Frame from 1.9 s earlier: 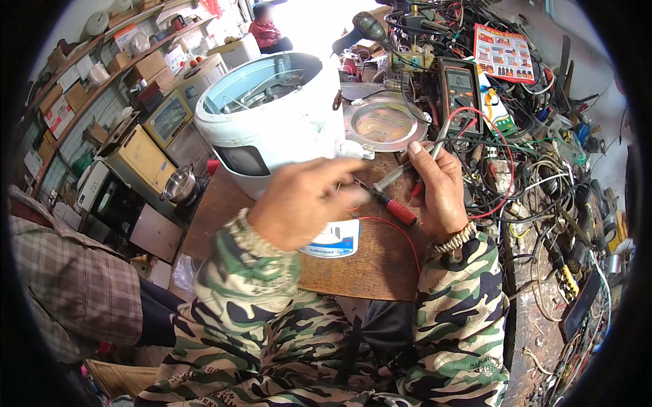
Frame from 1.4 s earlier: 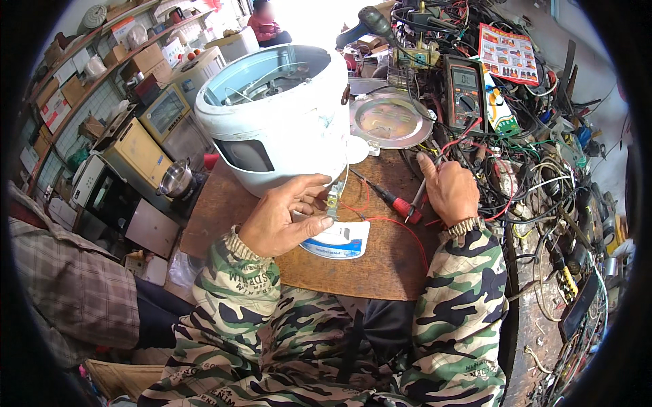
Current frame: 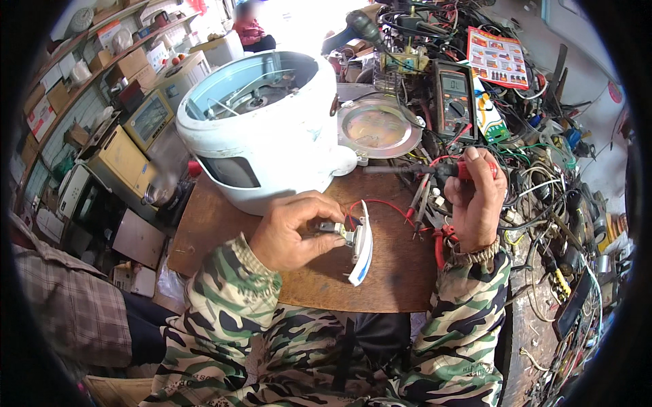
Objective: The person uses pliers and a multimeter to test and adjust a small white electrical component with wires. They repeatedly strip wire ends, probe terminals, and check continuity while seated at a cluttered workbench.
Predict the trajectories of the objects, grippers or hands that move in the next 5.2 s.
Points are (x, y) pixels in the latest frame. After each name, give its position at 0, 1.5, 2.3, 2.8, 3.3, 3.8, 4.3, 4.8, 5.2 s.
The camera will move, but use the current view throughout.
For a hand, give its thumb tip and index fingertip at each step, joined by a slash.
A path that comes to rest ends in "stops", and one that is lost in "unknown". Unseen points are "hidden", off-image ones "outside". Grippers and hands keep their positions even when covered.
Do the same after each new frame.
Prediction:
white and blue switch panel with metal lever and wires: (357, 241) (362, 235) (365, 234) (362, 226) (357, 230) (359, 228) (361, 234) (358, 232) (352, 232)
red-handled screwdriver: (453, 170) (427, 185) (431, 193) (425, 188) (412, 202) (409, 200) (416, 202) (416, 174) (384, 231)
left hand: (341, 243)/(340, 221) (335, 240)/(330, 219) (337, 240)/(333, 223) (342, 224)/(338, 210) (343, 228)/(339, 215) (340, 225)/(336, 213) (338, 240)/(337, 219) (333, 236)/(336, 212) (322, 229)/(338, 215)
right hand: (472, 148)/(469, 161) (423, 168)/(427, 170) (430, 172)/(435, 176) (472, 143)/(451, 165) (470, 144)/(462, 183) (469, 143)/(463, 180) (477, 150)/(462, 179) (431, 148)/(419, 147) (387, 206)/(390, 197)

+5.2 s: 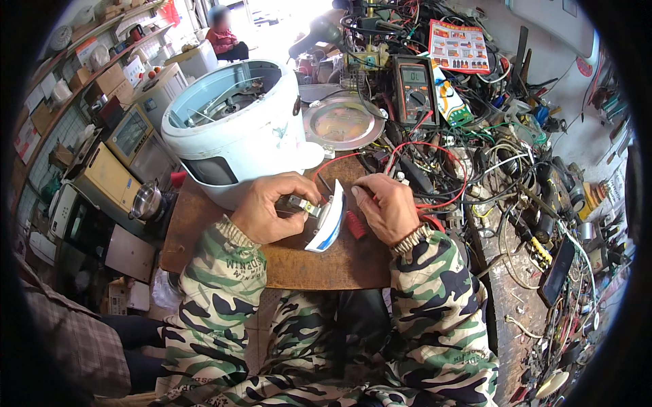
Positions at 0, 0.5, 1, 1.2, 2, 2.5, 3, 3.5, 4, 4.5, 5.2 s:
white and blue switch panel with metal lever and wires: (324, 216) (338, 197) (313, 202) (295, 209) (302, 207) (309, 202) (309, 203) (312, 209) (313, 208) (310, 213) (306, 213)
black-handled flat metal tool: (411, 171) (411, 171) (411, 171) (411, 171) (439, 146) (386, 152) (370, 165) (375, 171) (375, 174) (377, 194) (373, 195)
left hand: (298, 216)/(311, 202) (312, 186)/(310, 159) (303, 199)/(310, 179) (291, 211)/(294, 196) (303, 203)/(306, 185) (310, 201)/(311, 186) (310, 203)/(310, 184) (315, 208)/(313, 189) (317, 202)/(314, 189) (317, 203)/(315, 195) (311, 199)/(310, 193)
right hand: (356, 191)/(359, 184) (342, 225)/(348, 213) (311, 261)/(310, 239) (374, 226)/(381, 221) (445, 145)/(456, 140) (407, 128)/(411, 130) (386, 139)/(391, 146) (388, 140)/(394, 152) (400, 133)/(398, 151) (388, 192)/(390, 200) (370, 211)/(386, 192)

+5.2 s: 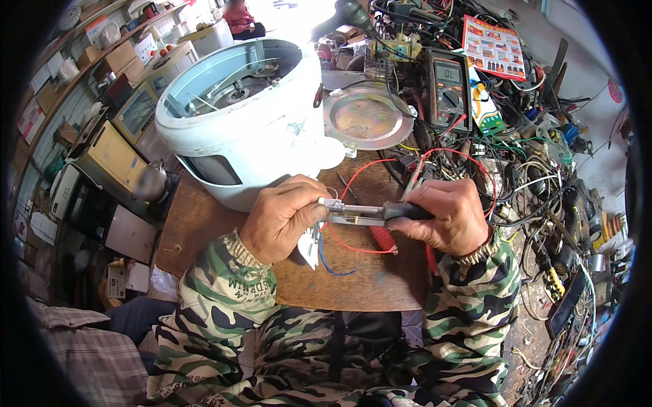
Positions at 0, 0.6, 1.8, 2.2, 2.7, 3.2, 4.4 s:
white and blue switch panel with metal lever and wires: (318, 224) (316, 225) (316, 215) (309, 213) (314, 213) (321, 213) (315, 217)
black-handled flat metal tool: (397, 211) (399, 210) (396, 202) (392, 200) (401, 196) (417, 176) (437, 195)
left hand: (326, 209)/(324, 200) (320, 212)/(331, 193) (321, 193)/(328, 188) (317, 185)/(321, 188) (320, 188)/(325, 183) (327, 188)/(330, 180) (319, 193)/(318, 185)
right hand: (392, 228)/(411, 207) (395, 220)/(406, 211) (392, 217)/(403, 194) (389, 215)/(403, 188) (398, 209)/(407, 183) (398, 173)/(398, 163) (334, 190)/(331, 193)

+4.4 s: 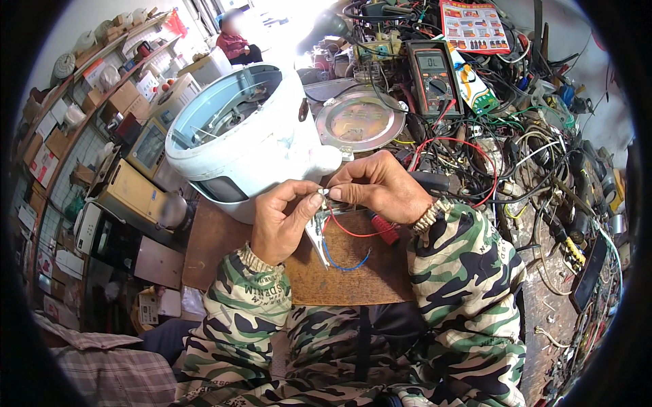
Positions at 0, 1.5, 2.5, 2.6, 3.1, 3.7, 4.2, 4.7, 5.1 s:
left hand: (319, 197)/(319, 190) (317, 212)/(316, 199) (315, 205)/(315, 198) (315, 205)/(315, 199) (315, 204)/(315, 199) (304, 205)/(310, 198) (332, 263)/(303, 184) (334, 263)/(305, 188) (333, 261)/(305, 189)
right hand: (332, 192)/(331, 196) (333, 216)/(328, 199) (328, 200)/(327, 199) (328, 198)/(329, 201) (329, 207)/(332, 202) (331, 216)/(335, 205) (330, 220)/(325, 201) stops

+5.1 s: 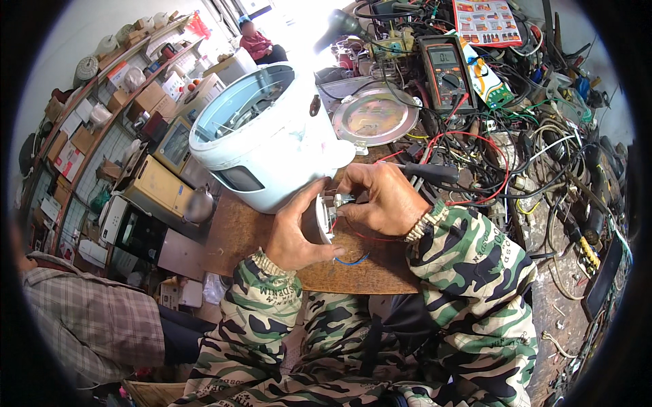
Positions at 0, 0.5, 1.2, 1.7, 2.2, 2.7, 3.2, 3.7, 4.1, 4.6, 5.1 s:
left hand: (342, 250)/(321, 181) (343, 252)/(322, 181) (344, 254)/(322, 182) (337, 244)/(321, 180) (344, 248)/(324, 182) (351, 247)/(329, 182) (351, 251)/(329, 184) (332, 238)/(322, 180) (317, 223)/(322, 184) (317, 198)/(318, 182) (328, 201)/(332, 182)
right hand: (344, 211)/(346, 195) (342, 211)/(348, 200) (339, 211)/(346, 203) (342, 201)/(344, 194) (342, 208)/(341, 197) (349, 210)/(347, 194) (347, 211)/(350, 201) (359, 214)/(351, 182) (364, 196)/(360, 188) (372, 186)/(371, 179) (443, 179)/(452, 160)

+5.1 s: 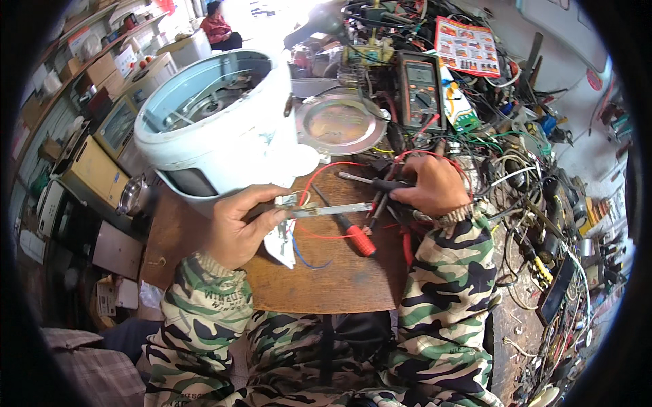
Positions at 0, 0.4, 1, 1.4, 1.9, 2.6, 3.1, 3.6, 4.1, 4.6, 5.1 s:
black-handled flat metal tool: (389, 185) (386, 160) (356, 187) (350, 188) (351, 189) (350, 189) (351, 188) (373, 156) (380, 167) (388, 180) (388, 180)
right hand: (398, 193)/(407, 176) (402, 169)/(401, 157) (376, 196)/(374, 177) (372, 199)/(370, 178) (374, 201)/(373, 179) (370, 190)/(373, 180) (368, 178)/(370, 181) (387, 150)/(390, 153) (312, 214)/(301, 185) (304, 209)/(299, 191) (300, 199)/(299, 194)

